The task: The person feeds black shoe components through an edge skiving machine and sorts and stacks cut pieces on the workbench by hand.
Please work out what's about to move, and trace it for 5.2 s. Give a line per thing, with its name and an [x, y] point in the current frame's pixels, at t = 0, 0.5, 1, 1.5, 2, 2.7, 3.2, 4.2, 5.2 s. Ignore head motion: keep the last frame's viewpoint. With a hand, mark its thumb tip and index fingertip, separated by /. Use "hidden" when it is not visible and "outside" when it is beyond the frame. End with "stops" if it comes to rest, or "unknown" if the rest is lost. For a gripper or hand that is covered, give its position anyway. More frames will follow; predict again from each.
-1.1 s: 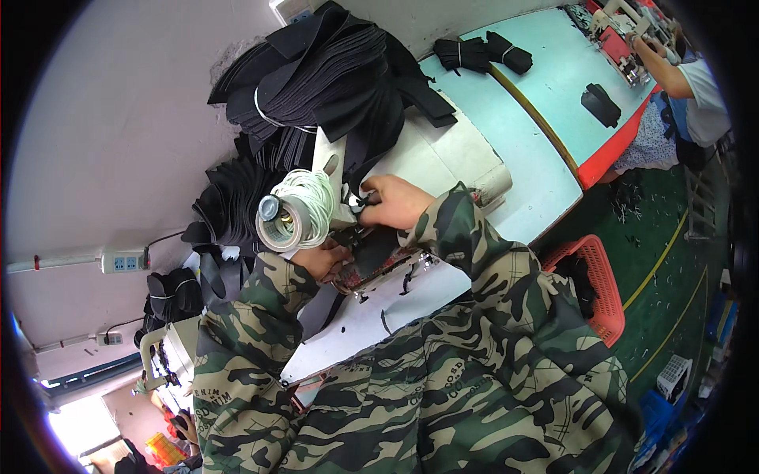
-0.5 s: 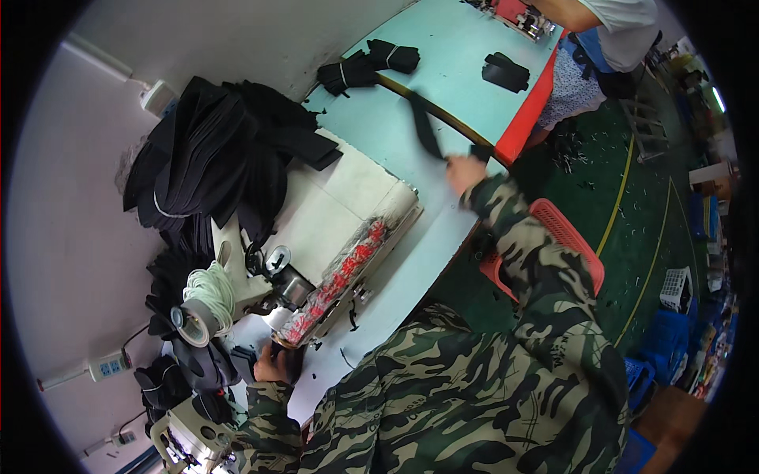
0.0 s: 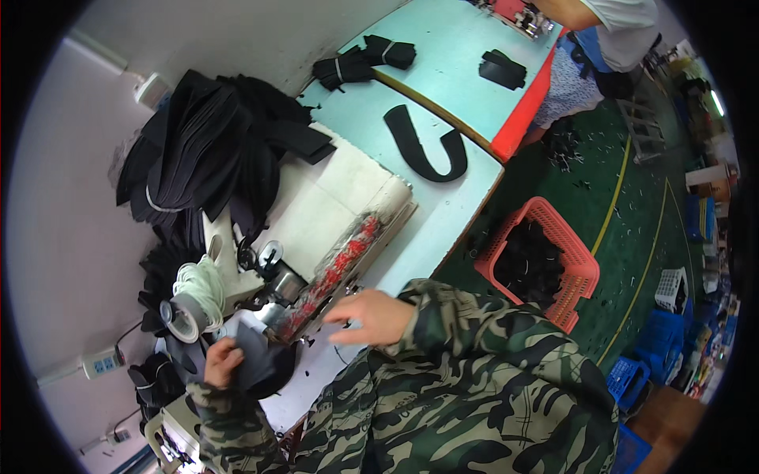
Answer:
curved black shoe strip: [253, 352] [295, 356] [291, 326] [305, 269] [341, 227] [406, 184] [406, 184] [406, 184] hidden
curved black shoe strip: hidden hidden hidden hidden hidden [279, 338] [298, 317] [339, 234] [411, 198]
curved black shoe strip: hidden hidden hidden hidden hidden hidden hidden [263, 341] [309, 313]
small bunch of black shoe strips: [268, 372] [292, 375] [278, 373] [270, 351] [268, 356] [275, 366] [280, 364] [265, 372] [272, 369]
left hand: [241, 354]/[240, 347] [282, 350]/[288, 334] [277, 329]/[280, 330] [264, 295]/[258, 283] [267, 318]/[269, 319] [273, 339]/[278, 334] [275, 321]/[276, 326] [259, 314]/[265, 322] [288, 322]/[291, 328]
right hand: [338, 338]/[332, 322] [174, 331]/[180, 308] [325, 294]/[327, 288] [333, 302]/[336, 300] [339, 215]/[327, 207] [411, 229]/[408, 212] [330, 303]/[333, 298] [337, 229]/[332, 220] [336, 290]/[340, 290]

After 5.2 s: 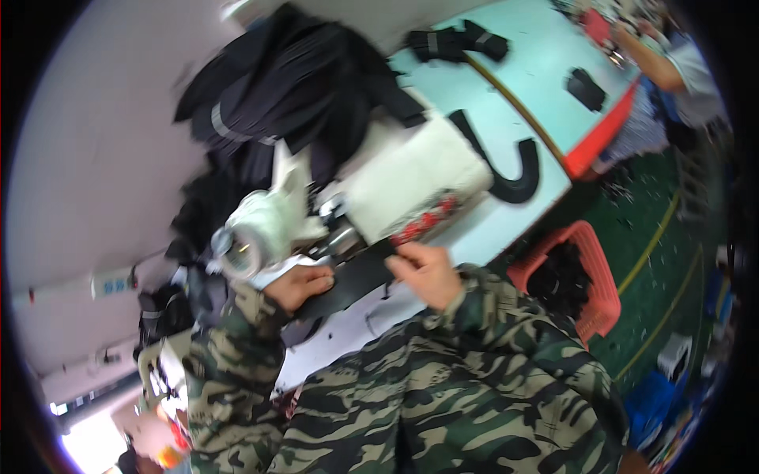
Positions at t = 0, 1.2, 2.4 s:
curved black shoe strip: [356, 278] [338, 237] [472, 174]
left hand: [331, 284]/[331, 290] [310, 263]/[305, 234] [297, 315]/[290, 308]
right hand: [392, 261]/[395, 262] [359, 261]/[374, 258] [487, 209]/[482, 191]

